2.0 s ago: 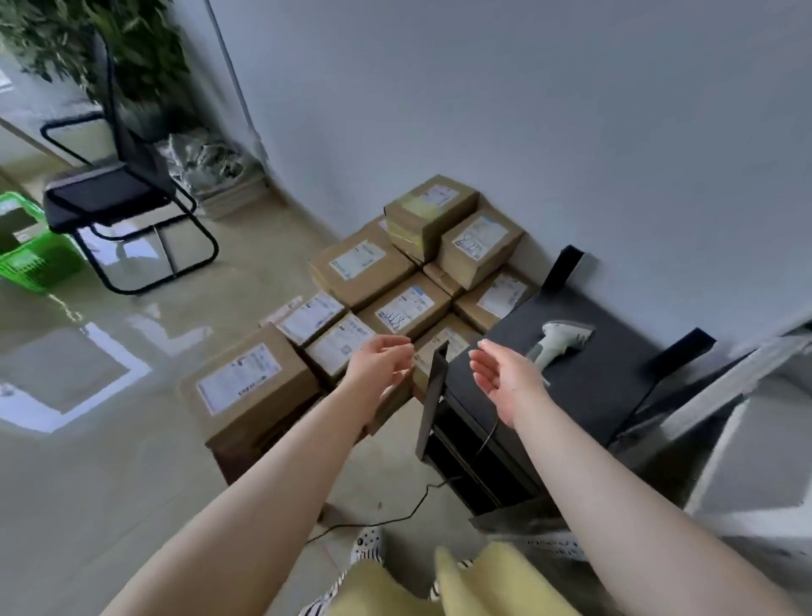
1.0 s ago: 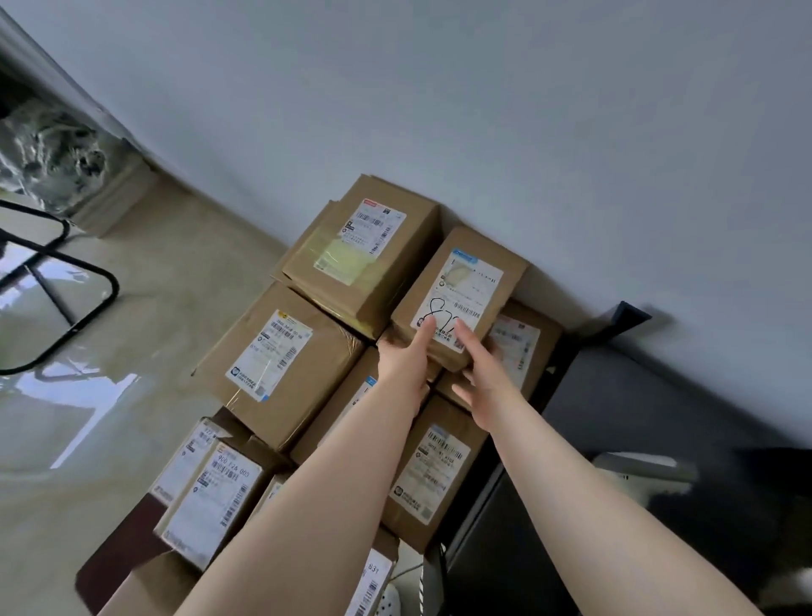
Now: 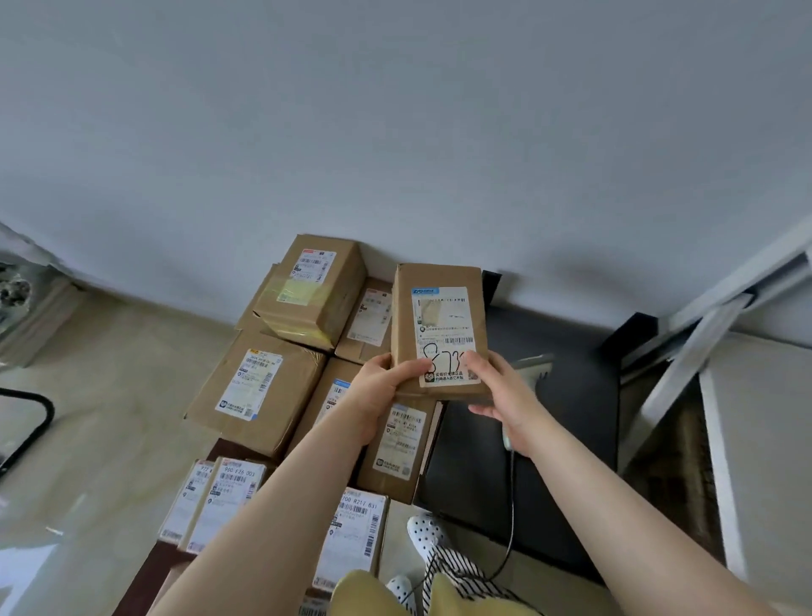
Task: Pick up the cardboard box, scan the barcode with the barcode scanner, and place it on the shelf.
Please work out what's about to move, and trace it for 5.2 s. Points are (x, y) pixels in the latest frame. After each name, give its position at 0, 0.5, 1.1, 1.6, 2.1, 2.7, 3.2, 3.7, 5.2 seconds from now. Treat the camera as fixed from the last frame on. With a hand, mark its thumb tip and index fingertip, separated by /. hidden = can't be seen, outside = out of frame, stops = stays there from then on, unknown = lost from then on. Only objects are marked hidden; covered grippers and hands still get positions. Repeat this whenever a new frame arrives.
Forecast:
small cardboard box with handwritten 8732 on label: (440, 329) (410, 358) (418, 362) (409, 357) (409, 358) (423, 361) (435, 363) (438, 363) outside
white and gray corded barcode scanner: (524, 385) (522, 390) (529, 383) (479, 413) (484, 416) (537, 395) (528, 391) stops
left hand: (433, 364)/(417, 363) (407, 396)/(386, 385) (417, 398)/(393, 385) (413, 393)/(381, 380) (413, 398)/(383, 385) (426, 399)/(400, 386) (436, 404)/(414, 390) (438, 407)/(419, 393) outside
right hand: (463, 353)/(465, 352) (502, 398)/(543, 399) (526, 385)/(525, 387) (480, 412)/(465, 424) (482, 414)/(471, 427) (530, 392)/(544, 396) (523, 392)/(534, 392) (522, 371)/(535, 371) outside

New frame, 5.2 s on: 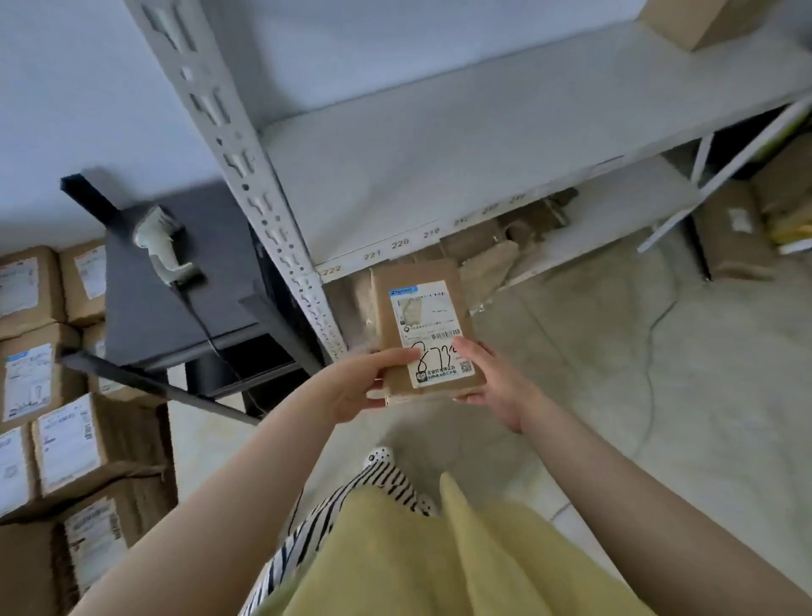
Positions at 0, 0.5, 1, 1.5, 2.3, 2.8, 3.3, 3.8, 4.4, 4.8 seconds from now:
small cardboard box with handwritten 8732 on label: (425, 329) (605, 229) (710, 165) (755, 101) (701, 20) (684, 6) (677, 3) (680, 6) (680, 6) hidden
left hand: (426, 356)/(417, 356) (604, 230)/(581, 234) (716, 161)/(687, 175) (769, 99)/(744, 119) (711, 21)/(690, 39) (690, 9)/(683, 13) (686, 4)/(672, 12) outside/(674, 22) (593, 144)/(588, 145) (529, 321)/(527, 317)
right hand: (451, 340)/(448, 345) (630, 239)/(615, 252) (738, 169)/(712, 187) (791, 89)/(764, 113) (735, 14)/(738, 25) (707, 2)/(691, 33) outside/(687, 16) (712, 2)/(694, 35) (624, 100)/(620, 106) (537, 260)/(534, 265)

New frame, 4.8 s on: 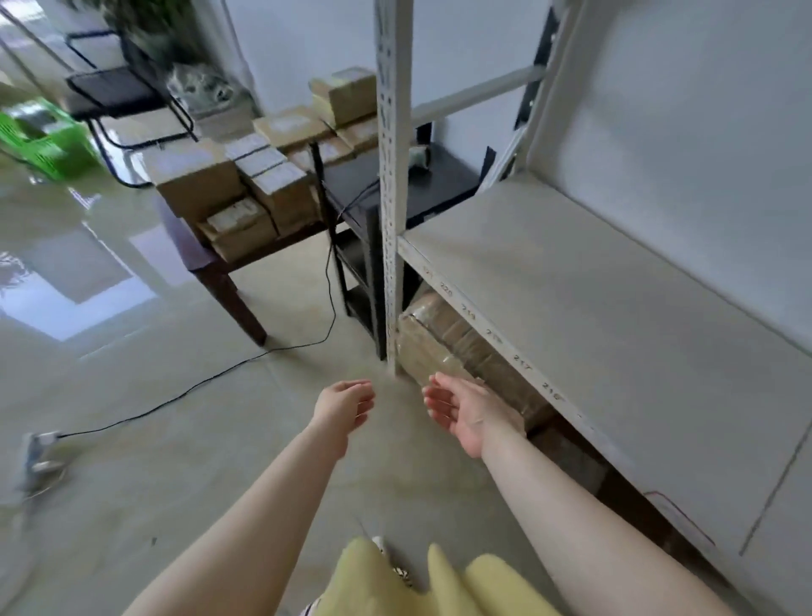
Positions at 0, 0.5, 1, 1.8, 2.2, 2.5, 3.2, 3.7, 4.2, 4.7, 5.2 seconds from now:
cardboard box with yellow tape: (344, 97) (344, 97) (344, 97) (344, 97) (344, 97) (343, 99) (330, 70) (340, 90) (345, 103) (336, 105) (333, 103)
white and gray corded barcode scanner: (416, 158) (416, 158) (416, 158) (416, 158) (416, 158) (416, 158) (416, 158) (416, 158) (402, 168) (387, 122) (333, 74)
left hand: (370, 392)/(373, 388) (298, 285)/(299, 282) (260, 180)/(262, 184) (285, 63)/(278, 82) (313, 66)/(296, 80) (323, 82)/(312, 91) (296, 45)/(306, 67) (302, 65)/(318, 82) (320, 79)/(320, 93) (314, 81)/(311, 93) (310, 75)/(309, 92)
right hand: (432, 379)/(429, 382) (336, 270)/(336, 275) (292, 168)/(292, 175) (313, 74)/(318, 93) (329, 71)/(353, 105) (329, 66)/(351, 111) (309, 53)/(329, 67) (313, 68)/(336, 86) (385, 152)/(408, 162) (373, 101)/(377, 111) (323, 46)/(318, 60)

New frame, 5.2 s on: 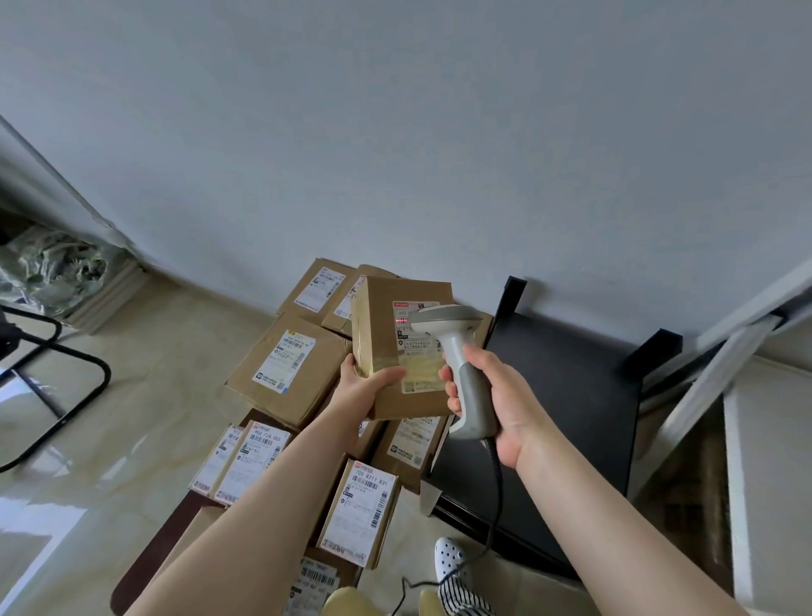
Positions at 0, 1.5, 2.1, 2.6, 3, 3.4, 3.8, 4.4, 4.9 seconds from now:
cardboard box with yellow tape: (406, 348) (443, 343) (492, 465) outside outside outside outside outside outside
white and gray corded barcode scanner: (462, 362) (540, 395) (537, 388) stops
left hand: (410, 372)/(361, 349) (439, 368)/(421, 355) (462, 534)/(468, 477) outside outside unknown
right hand: (457, 347)/(441, 361) (537, 395)/(550, 399) (522, 552)/(529, 492) outside outside unknown

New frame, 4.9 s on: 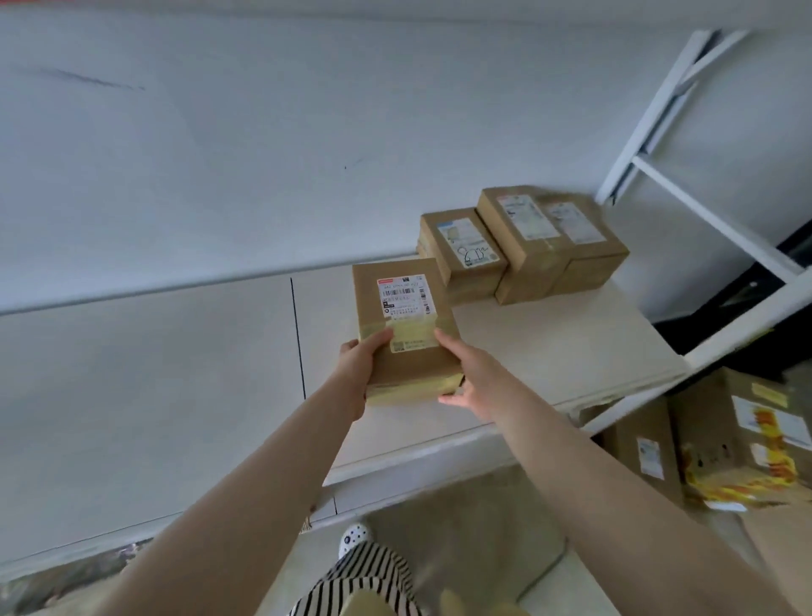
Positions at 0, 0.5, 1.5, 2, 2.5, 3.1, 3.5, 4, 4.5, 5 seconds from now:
cardboard box with yellow tape: (406, 328) (407, 281) (407, 259) (410, 259) (410, 259) hidden hidden hidden hidden hidden
left hand: (398, 326)/(380, 342) (395, 291)/(372, 290) (397, 272)/(383, 271) (379, 290)/(373, 302) (202, 497)/(200, 490) outside outside outside outside outside
right hand: (427, 333)/(428, 347) (424, 291)/(443, 315) (422, 268)/(433, 294) (421, 291)/(420, 314) (278, 436)/(276, 442) outside outside outside outside outside

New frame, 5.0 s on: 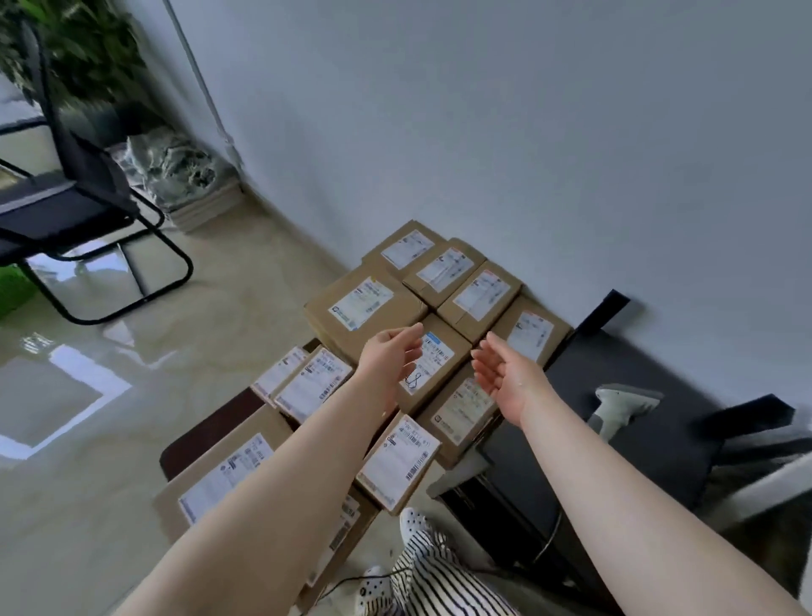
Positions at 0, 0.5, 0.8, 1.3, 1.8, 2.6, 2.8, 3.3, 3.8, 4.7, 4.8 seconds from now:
wide cardboard box with white 776 label: (226, 480) (226, 480) (252, 476) (234, 474) (261, 379) (486, 360) (504, 351) (481, 320) (477, 327) stops
white and gray corded barcode scanner: (617, 410) (617, 410) (617, 410) (617, 410) (617, 410) (617, 410) (617, 410) (615, 415) (626, 390) (539, 353) (540, 354)
left hand: (420, 328)/(417, 334) (343, 318)/(341, 325) (221, 413)/(154, 438) (190, 480)/(163, 527) (209, 388)/(177, 410) (447, 387)/(454, 362) (486, 370)/(478, 350) (481, 331)/(458, 313) (477, 339)/(451, 315) (481, 345)/(440, 317) (482, 344)/(440, 316)
right hand: (483, 336)/(479, 346) (390, 313)/(390, 323) (293, 384)/(306, 385) (239, 432)/(266, 411) (275, 367)/(298, 336) (553, 317)/(536, 309) (563, 299)/(570, 279) (587, 413)/(627, 435) (623, 385)/(633, 388) (550, 339)/(528, 346) (550, 341)/(528, 346)

